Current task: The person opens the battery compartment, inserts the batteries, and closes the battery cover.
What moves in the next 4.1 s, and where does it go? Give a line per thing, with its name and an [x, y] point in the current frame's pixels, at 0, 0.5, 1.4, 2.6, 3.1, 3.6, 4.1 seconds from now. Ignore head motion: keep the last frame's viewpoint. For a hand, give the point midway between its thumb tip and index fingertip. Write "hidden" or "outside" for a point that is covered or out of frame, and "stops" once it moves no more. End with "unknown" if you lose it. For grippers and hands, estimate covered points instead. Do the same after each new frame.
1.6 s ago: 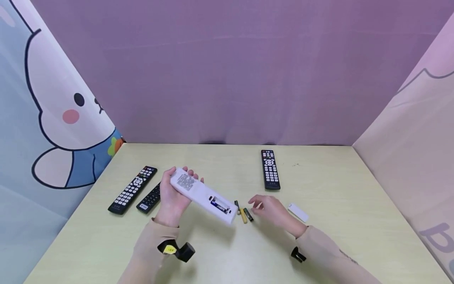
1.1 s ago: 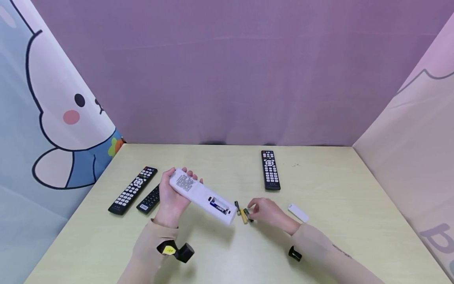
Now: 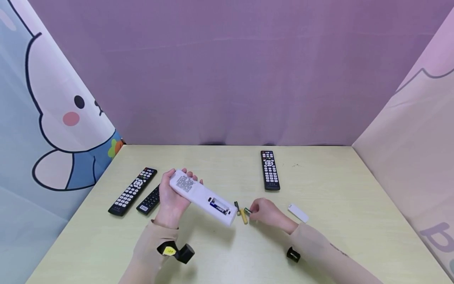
white remote control: [203, 198] [204, 198] [208, 199] [215, 201] stops
black battery: [248, 211] [247, 204] [247, 201] [240, 205] [237, 206] [233, 209] [232, 210]
left hand: [178, 169] [179, 169] [183, 170] [191, 170] stops
right hand: [249, 216] [248, 208] [246, 201] [241, 204] [239, 208] [238, 214] [237, 213]

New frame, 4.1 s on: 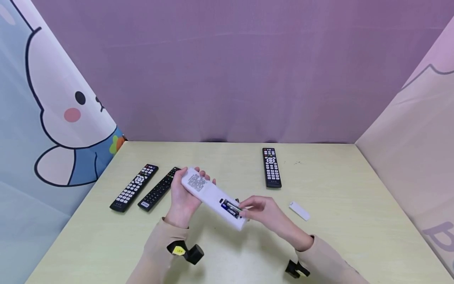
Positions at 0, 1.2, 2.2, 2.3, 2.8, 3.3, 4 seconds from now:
right hand: [239, 211] [241, 212] [278, 199] [281, 199] [290, 202] [293, 206] [293, 207]

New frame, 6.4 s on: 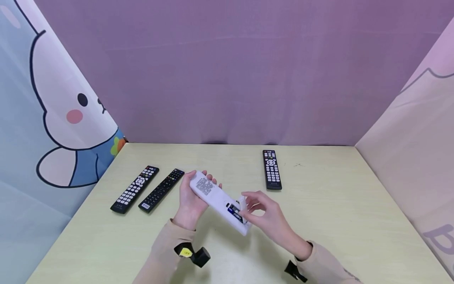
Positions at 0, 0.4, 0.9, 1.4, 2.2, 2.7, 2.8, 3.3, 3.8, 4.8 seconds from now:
white battery cover: [243, 206] [241, 211] [239, 214] [239, 215] [238, 219] [239, 215] [239, 214] [241, 209] [239, 217] [238, 218]
right hand: [240, 205] [237, 208] [233, 212] [232, 214] [231, 222] [231, 214] [231, 213] [236, 207] [233, 213] [232, 223]

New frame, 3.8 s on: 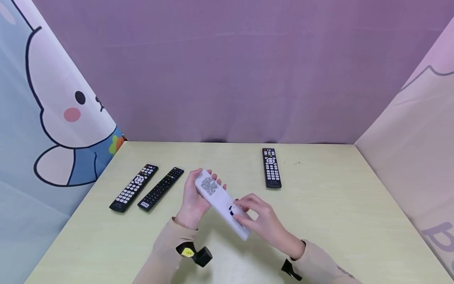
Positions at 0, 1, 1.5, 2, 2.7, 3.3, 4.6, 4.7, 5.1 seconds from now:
white remote control: [223, 204] [223, 202] [223, 202] [224, 201] [227, 195] [215, 191] [189, 182] stops
right hand: [233, 212] [232, 221] [231, 223] [232, 220] [236, 212] [242, 217] [269, 212] stops

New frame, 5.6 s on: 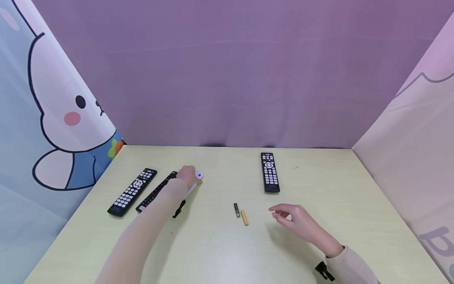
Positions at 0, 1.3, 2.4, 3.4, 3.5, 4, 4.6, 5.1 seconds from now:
white remote control: [190, 188] [179, 195] stops
black remote with white buttons: [270, 172] [270, 172] [270, 172] [264, 173] [265, 171] [260, 163] [245, 174] [242, 175]
left hand: [196, 178] [220, 164] [279, 181] [263, 177] [263, 174] [257, 168] [251, 179] [228, 154]
right hand: [270, 214] [273, 202] [288, 191] [285, 191] [284, 190] [278, 187] [267, 193] [265, 197]

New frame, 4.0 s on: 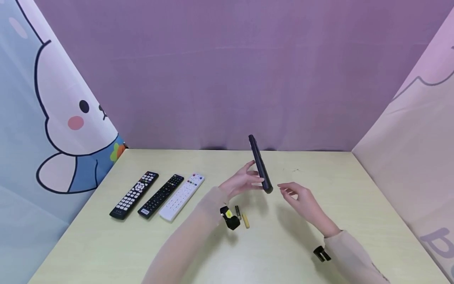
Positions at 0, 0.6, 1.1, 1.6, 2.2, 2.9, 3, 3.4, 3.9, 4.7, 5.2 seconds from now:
black remote with white buttons: [260, 164] [246, 175] [243, 176] [236, 185] [232, 191] [232, 196] [233, 197] [232, 197] [230, 196] [224, 195] [212, 193]
black battery cover: hidden [263, 188] [260, 189] [253, 199] [248, 207] [246, 213] [246, 214] [248, 211] [249, 208] [259, 203] [281, 206]
left hand: [258, 170] [252, 181] [230, 156] [207, 156] [211, 160] [219, 165] [220, 165] [217, 166] [212, 165] [204, 165] [189, 164]
right hand: [279, 189] [268, 194] [266, 198] [256, 208] [244, 212] [239, 214] [239, 215] [240, 211] [245, 206] [258, 197] [275, 201]

